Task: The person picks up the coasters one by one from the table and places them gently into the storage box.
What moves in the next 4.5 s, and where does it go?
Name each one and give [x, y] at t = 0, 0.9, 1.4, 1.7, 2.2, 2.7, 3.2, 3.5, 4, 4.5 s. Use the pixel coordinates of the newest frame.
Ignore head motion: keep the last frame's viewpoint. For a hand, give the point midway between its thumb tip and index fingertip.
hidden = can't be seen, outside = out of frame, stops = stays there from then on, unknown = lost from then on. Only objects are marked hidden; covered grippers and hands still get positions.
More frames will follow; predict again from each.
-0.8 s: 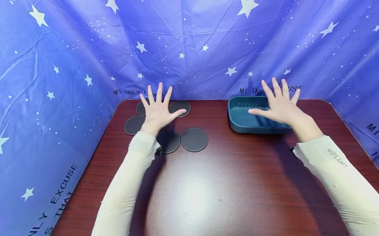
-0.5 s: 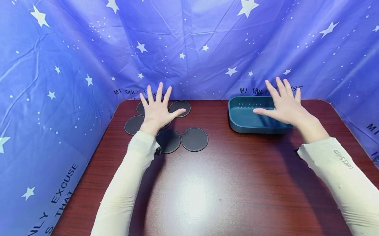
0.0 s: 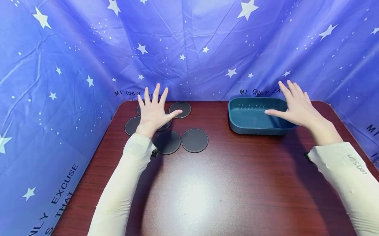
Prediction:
left hand: [176, 99] [151, 108] [140, 117] [134, 119] [128, 123] [128, 127] [132, 128] [133, 128] [132, 127] [128, 126]
right hand: [278, 95] [298, 108] [295, 114] [295, 116] stops

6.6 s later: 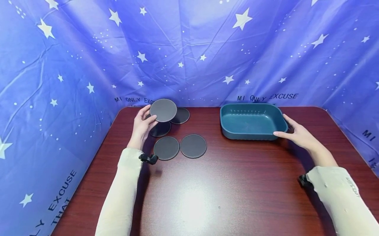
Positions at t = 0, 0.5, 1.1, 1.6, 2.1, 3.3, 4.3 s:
round black coaster: [163, 110] [179, 107] [195, 105] [208, 106] [225, 107] [248, 121] [250, 125]
left hand: [155, 111] [170, 106] [188, 105] [201, 104] [219, 103] [247, 112] [252, 107]

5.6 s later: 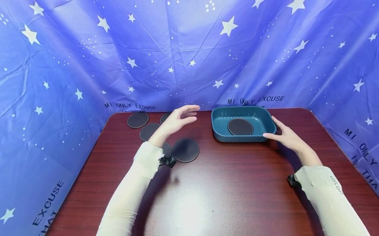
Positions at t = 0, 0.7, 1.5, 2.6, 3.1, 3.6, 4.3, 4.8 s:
round black coaster: [160, 153] [160, 153] [160, 153] [160, 153] [162, 153] [163, 149] [164, 143] [164, 142]
left hand: [200, 113] [161, 131] [151, 148] [157, 155] [161, 154] [160, 149] [154, 144] [155, 142]

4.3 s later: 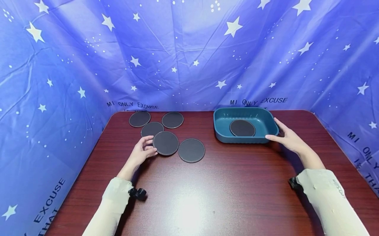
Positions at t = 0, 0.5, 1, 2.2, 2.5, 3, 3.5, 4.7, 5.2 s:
round black coaster: [166, 143] [166, 142] [170, 137] [199, 126] [207, 121] [221, 119] [233, 118] [244, 128] [243, 129]
left hand: [156, 144] [157, 142] [160, 137] [190, 124] [198, 120] [213, 117] [226, 116] [237, 122] [237, 120]

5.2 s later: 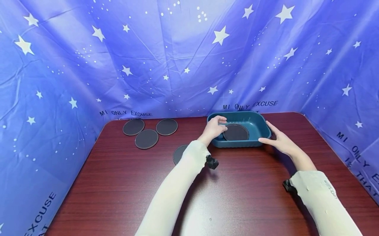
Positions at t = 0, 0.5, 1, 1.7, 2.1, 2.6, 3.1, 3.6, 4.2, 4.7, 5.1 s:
left hand: [230, 124] [229, 122] [224, 122] [203, 131] [191, 139] [183, 146] [183, 153] [186, 157] [184, 154] [178, 150] [176, 149]

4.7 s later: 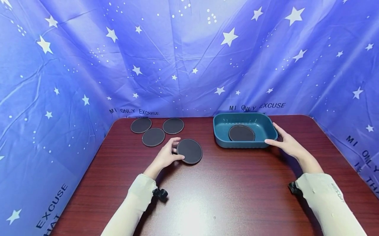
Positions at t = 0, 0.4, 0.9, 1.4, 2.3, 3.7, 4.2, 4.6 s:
round black coaster: [189, 151] [190, 151] [190, 150] [193, 145] [208, 134] [239, 129] [240, 132] [240, 134]
left hand: [184, 149] [183, 148] [182, 146] [186, 142] [200, 130] [234, 125] [237, 127] [239, 125]

